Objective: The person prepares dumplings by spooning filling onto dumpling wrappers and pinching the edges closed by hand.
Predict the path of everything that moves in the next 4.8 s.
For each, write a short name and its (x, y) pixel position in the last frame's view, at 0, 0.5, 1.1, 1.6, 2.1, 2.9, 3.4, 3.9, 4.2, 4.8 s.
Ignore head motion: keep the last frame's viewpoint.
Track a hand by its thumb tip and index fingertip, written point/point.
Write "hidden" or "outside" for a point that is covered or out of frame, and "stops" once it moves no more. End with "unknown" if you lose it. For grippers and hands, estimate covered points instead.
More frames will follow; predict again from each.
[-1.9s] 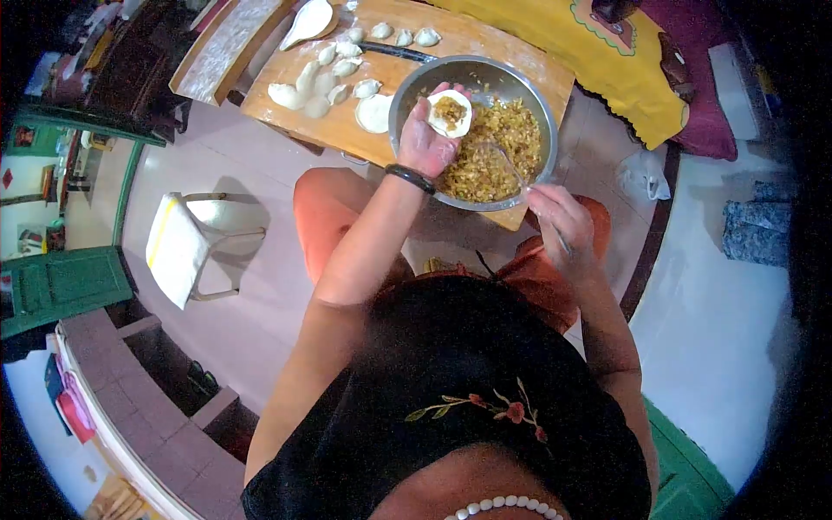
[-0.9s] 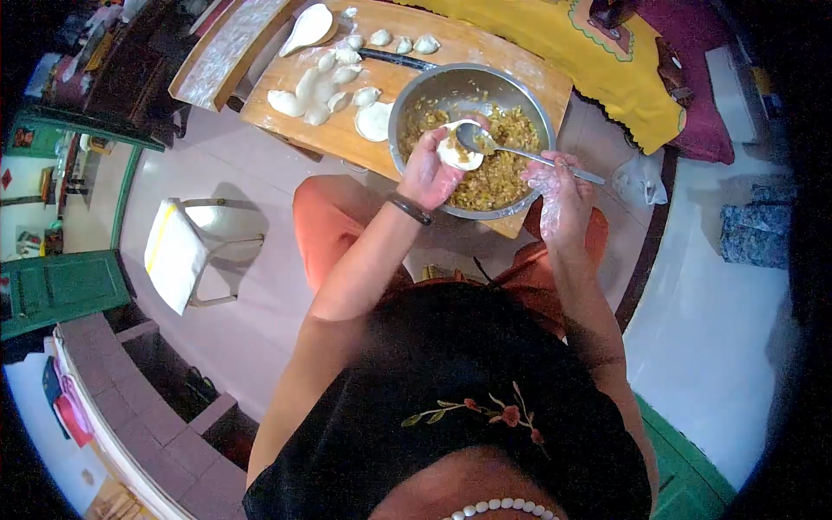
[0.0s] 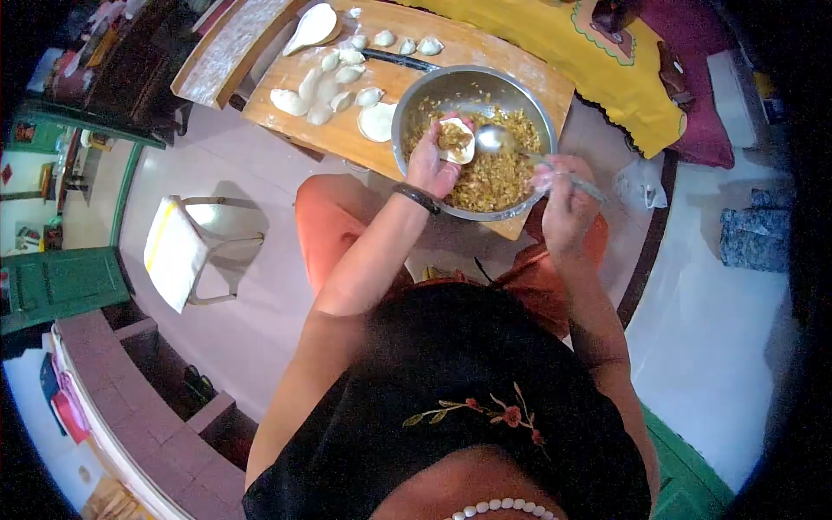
metal spoon: (533, 159) (486, 167) (482, 185) (500, 152) (503, 148) (501, 146) (504, 152) (527, 158) (517, 173) (510, 182)
white dumpling wrapper: (454, 140) (450, 139) (457, 149) (470, 158) (466, 156) (458, 151) (479, 162) (462, 152) stops
left hand: (432, 123)/(454, 116) (434, 121)/(466, 117) (443, 132)/(468, 133) (462, 143)/(484, 141) (478, 156)/(460, 122) (484, 157)/(481, 133) (479, 152)/(487, 152) (437, 134)/(461, 117) (437, 139)/(467, 125) (437, 137)/(475, 141)
right hand: (560, 172)/(549, 166) (477, 163)/(477, 152) (474, 165)/(472, 160) (482, 150)/(488, 143) (482, 153)/(477, 140) (482, 145)/(481, 137) (483, 147)/(481, 139) (497, 144)/(494, 136) (483, 163)/(487, 147) (486, 165)/(486, 155)

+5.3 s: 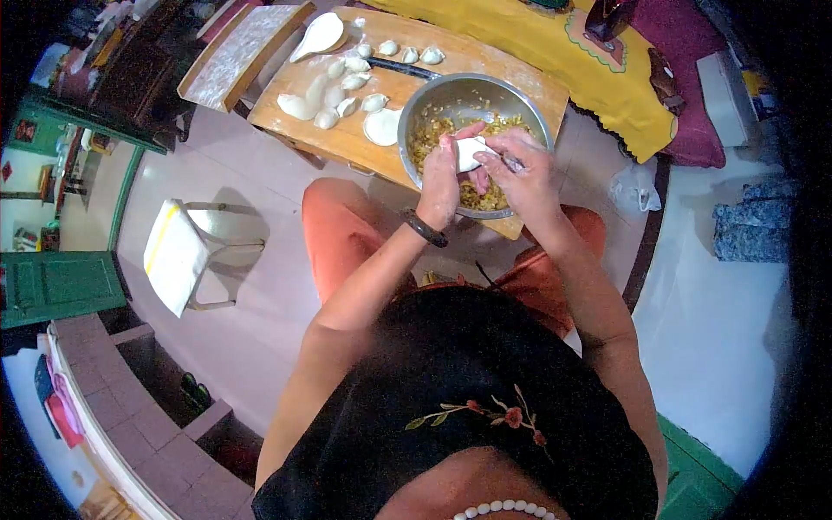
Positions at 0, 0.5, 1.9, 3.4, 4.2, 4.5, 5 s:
metal spoon: (510, 162) (513, 158) (500, 113) (488, 112) (506, 117) (509, 116) (510, 128)
white dumpling wrapper: (469, 153) (474, 159) (485, 145) (457, 125) (398, 76) stops
left hand: (442, 133)/(482, 129) (452, 138)/(480, 126) (470, 117)/(494, 129) (436, 72)/(460, 81) (407, 65)/(408, 68) (373, 48)/(374, 41) (403, 128)/(404, 112)
right hand: (487, 156)/(487, 143) (490, 150)/(492, 146) (487, 112)/(463, 98) (459, 100)/(461, 104) (508, 74)/(493, 70) (514, 75)/(495, 76) (519, 89)/(498, 88)

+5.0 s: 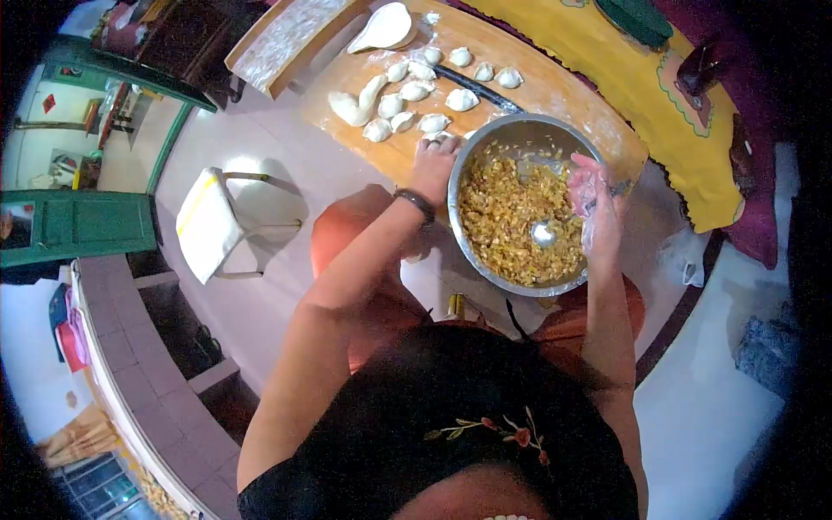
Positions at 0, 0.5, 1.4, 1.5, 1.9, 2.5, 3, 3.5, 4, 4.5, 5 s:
metal spoon: (576, 213) (572, 225) (575, 229) (576, 228) (581, 229) (593, 232) (578, 190) (603, 209) (625, 228) (559, 284) (572, 271)
white dumpling wrapper: (433, 154) (433, 154) (433, 154) (433, 154) (423, 149) (420, 113) (438, 203) (473, 227) (505, 202) (524, 201) (525, 215)
left hand: (459, 165)/(464, 145) (448, 160)/(451, 138) (463, 140)/(460, 138) (461, 141)/(458, 139) (459, 137)/(458, 137) (395, 112)/(413, 104) (431, 197)/(447, 187) (462, 211)/(484, 213) (495, 191)/(512, 192) (507, 185)/(531, 192) (516, 200)/(541, 207)
right hand: (601, 170)/(577, 158) (590, 183)/(571, 173) (597, 188)/(577, 179) (598, 188)/(577, 180) (601, 190)/(582, 181) (601, 232)/(596, 225) (583, 198)/(583, 192) (620, 205)/(602, 205) (641, 226)/(622, 221) (555, 289)/(556, 276) (581, 301)/(579, 280)

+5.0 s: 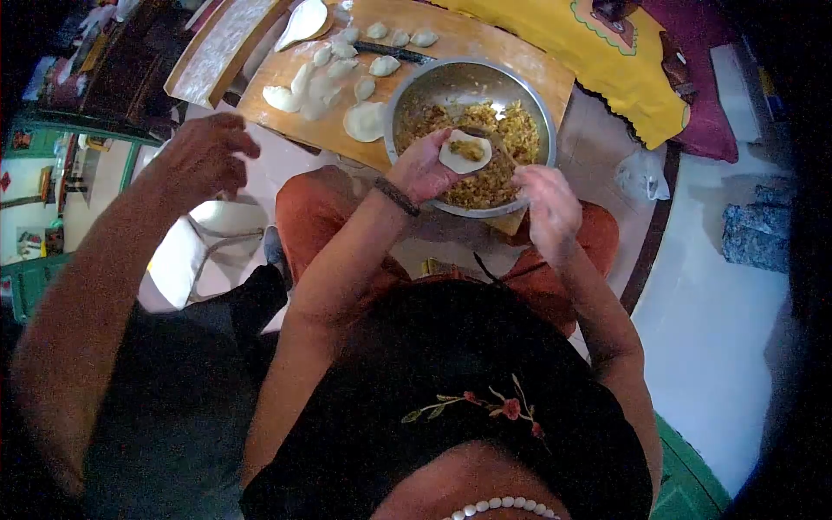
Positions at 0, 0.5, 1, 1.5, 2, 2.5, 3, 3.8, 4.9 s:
metal spoon: (514, 164) (524, 167) (524, 168) (520, 112) (537, 113) (537, 124) (530, 101) (495, 88) (529, 124)
white dumpling wrapper: (465, 151) (465, 154) (464, 157) (412, 145) (418, 153) (440, 159) (442, 161) (422, 166) (456, 132)
left hand: (448, 129)/(474, 131) (451, 129)/(478, 137) (449, 133)/(472, 138) (389, 128)/(405, 123) (391, 134)/(416, 128) (422, 142)/(440, 140) (426, 142)/(444, 142) (398, 148)/(419, 146) (433, 114)/(458, 113)
right hand: (532, 190)/(523, 171) (549, 172)/(532, 167) (539, 167)/(529, 164) (527, 116)/(523, 108) (546, 104)/(532, 107) (541, 123)/(527, 122) (534, 98)/(521, 98) (503, 80)/(491, 82) (557, 120)/(538, 120)

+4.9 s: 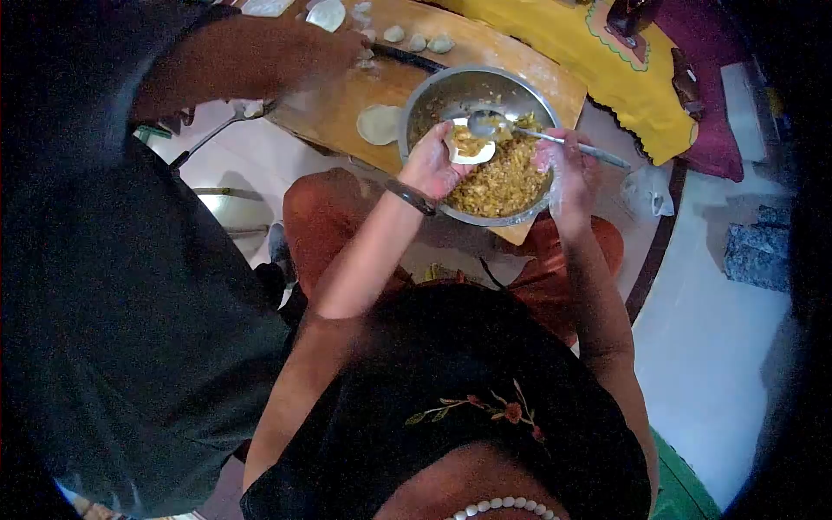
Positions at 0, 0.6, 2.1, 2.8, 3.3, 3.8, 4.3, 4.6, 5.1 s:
metal spoon: (543, 138) (532, 147) (501, 187) (511, 158) (518, 136) (512, 140) (539, 156) (539, 158) (545, 153)
white dumpling wrapper: (469, 140) (476, 146) (472, 139) (470, 147) (474, 156) (474, 160) (489, 155) (495, 158) (500, 159)
left hand: (448, 121)/(473, 121) (457, 126)/(481, 126) (455, 114)/(486, 120) (478, 132)/(493, 129) (472, 133)/(492, 138) (491, 171)/(461, 112) (513, 169)/(511, 128) (505, 151)/(514, 128) (491, 158)/(512, 139)
right hand: (571, 135)/(552, 134) (547, 141)/(531, 143) (495, 167)/(490, 159) (490, 156)/(494, 144) (482, 147)/(492, 139) (487, 157)/(482, 145) (511, 149)/(515, 142) stops

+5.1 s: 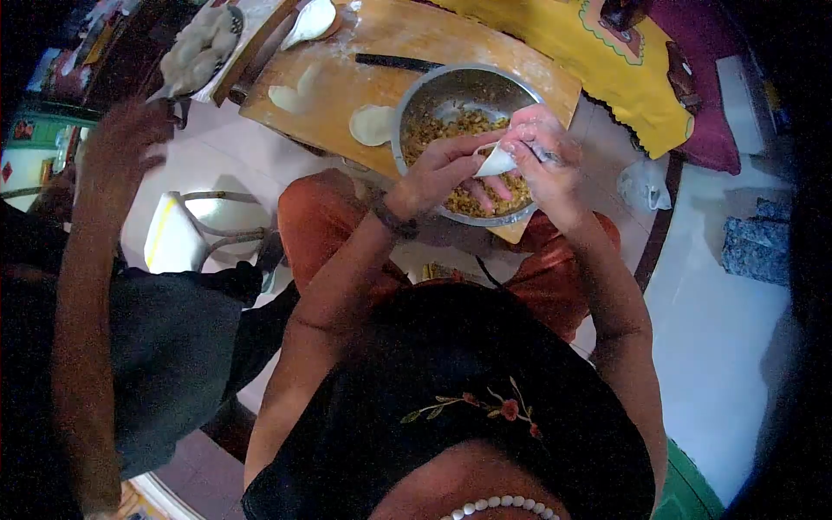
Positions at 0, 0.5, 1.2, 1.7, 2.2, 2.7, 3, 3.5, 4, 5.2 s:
metal spoon: (541, 152) (557, 158) (529, 155) (541, 173) (544, 192) (535, 151) (520, 145) (516, 132) (517, 135) (505, 134)
white dumpling wrapper: (495, 160) (499, 162) (498, 162) (476, 153) (479, 165) (468, 143) (465, 133) (466, 123) stops
left hand: (486, 159)/(507, 138) (527, 177)/(528, 106) (495, 152)/(499, 142) (452, 141)/(476, 122) (448, 146)/(491, 135) (440, 126)/(475, 115) (444, 118)/(471, 106) (443, 112)/(463, 94) (444, 111)/(467, 96) (453, 117)/(468, 97)
right hand: (507, 144)/(510, 138) (521, 146)/(528, 139) (504, 145)/(503, 138) (517, 154)/(511, 143) (523, 176)/(507, 153) (517, 141)/(500, 121) (496, 138)/(478, 125) (481, 131)/(480, 115) (481, 129)/(482, 117) (470, 129)/(471, 112)

